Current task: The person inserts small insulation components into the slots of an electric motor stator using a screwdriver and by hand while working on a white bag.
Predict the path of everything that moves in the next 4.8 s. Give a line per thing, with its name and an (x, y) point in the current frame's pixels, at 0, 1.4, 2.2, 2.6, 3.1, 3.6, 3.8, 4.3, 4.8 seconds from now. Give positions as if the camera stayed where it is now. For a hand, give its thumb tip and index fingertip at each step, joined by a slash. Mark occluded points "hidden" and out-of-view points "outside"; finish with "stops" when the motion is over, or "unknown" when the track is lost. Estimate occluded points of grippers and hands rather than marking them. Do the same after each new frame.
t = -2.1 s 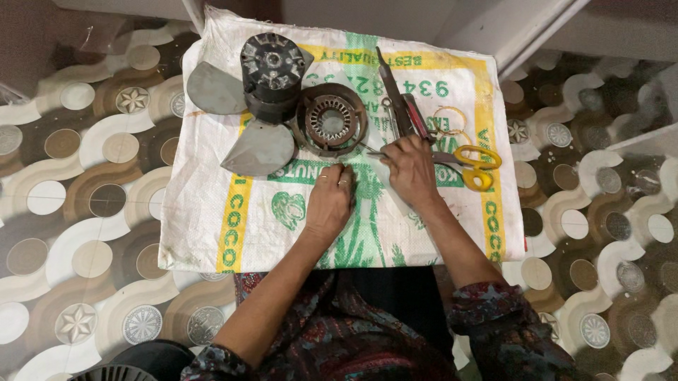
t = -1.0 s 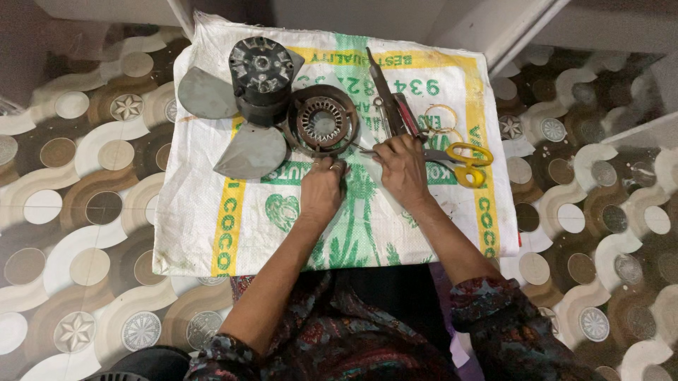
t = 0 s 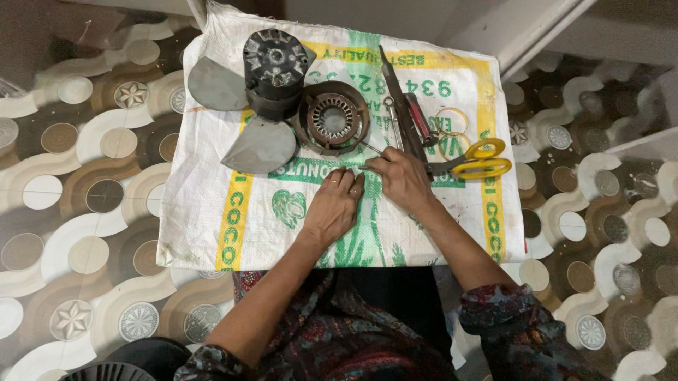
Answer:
yellow-handled scissors: (447, 166) (448, 170) (441, 190) (437, 194) (435, 201) (434, 204) (443, 199) (445, 185) (448, 180)
left hand: (353, 197)/(360, 173) (357, 198)/(358, 182) (357, 199)/(356, 188) (358, 196)/(356, 185) (359, 197)/(359, 181) (359, 198)/(358, 180) (358, 190)/(355, 182) (355, 189)/(353, 170) (356, 183)/(356, 162)
right hand: (385, 167)/(369, 162) (385, 173)/(373, 169) (367, 180)/(367, 168) (368, 177)/(367, 168) (370, 178)/(365, 163) (374, 171)/(369, 161) (383, 174)/(377, 172) stops

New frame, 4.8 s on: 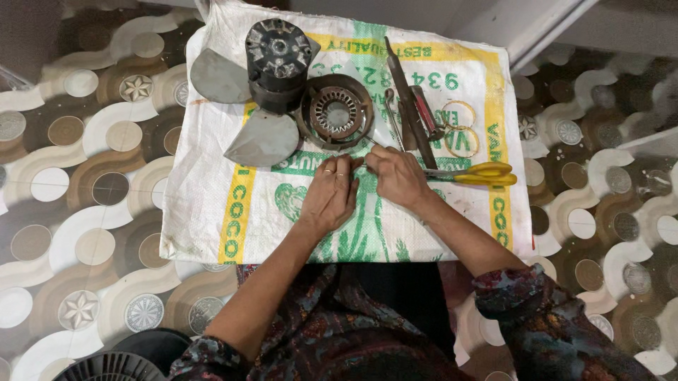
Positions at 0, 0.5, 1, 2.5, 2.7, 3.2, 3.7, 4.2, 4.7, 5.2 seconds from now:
yellow-handled scissors: (449, 176) (452, 172) (452, 172) (449, 158) stops
small white insulation strip: hidden hidden hidden (361, 158) (358, 159) (362, 163) (356, 154) (360, 150) (357, 145) (353, 145)
left hand: (355, 179)/(355, 157) (347, 181)/(356, 153) (346, 182)/(354, 152) (354, 157)/(354, 155) (354, 156)/(355, 157) (358, 164)/(357, 160) (352, 153)/(353, 149) (356, 148)/(357, 145) (352, 137)/(359, 140) (343, 134)/(351, 137)
right hand: (382, 166)/(374, 167) (385, 169)/(376, 168) (385, 173)/(375, 171) (364, 163)/(361, 156) (360, 172)/(357, 155) (368, 172)/(364, 163) (363, 163)/(363, 155) (363, 156)/(363, 154) (358, 151)/(359, 151) (355, 158)/(353, 146)

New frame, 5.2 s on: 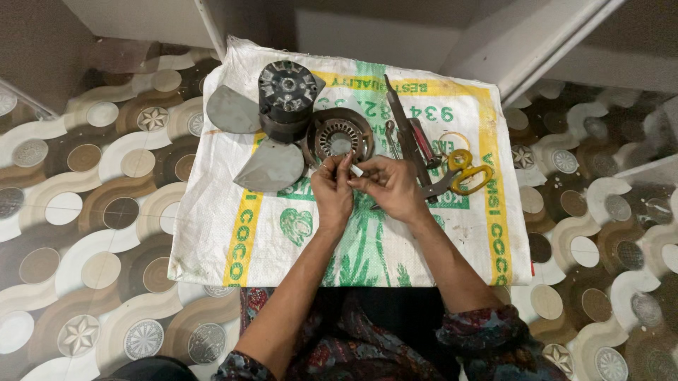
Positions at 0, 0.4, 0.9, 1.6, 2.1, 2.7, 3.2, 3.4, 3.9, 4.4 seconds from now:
round slotted motor stator: (339, 141) (339, 141) (345, 146) (362, 159) stops
small white insulation strip: (356, 170) (357, 169) (358, 151) (378, 166) (376, 167) hidden hidden hidden hidden hidden
left hand: (347, 160)/(354, 163) (349, 161)/(353, 164) (350, 121)/(348, 108) (380, 138)/(379, 129) (392, 133)/(384, 127) stops
right hand: (358, 182)/(356, 171) (359, 170)/(358, 170) (366, 153)/(366, 151) (387, 167)/(385, 165) (384, 170)/(385, 169) (376, 172)/(380, 170) (373, 174)/(377, 174) (377, 175)/(379, 174) (382, 173)/(382, 169) (380, 174)/(378, 173)

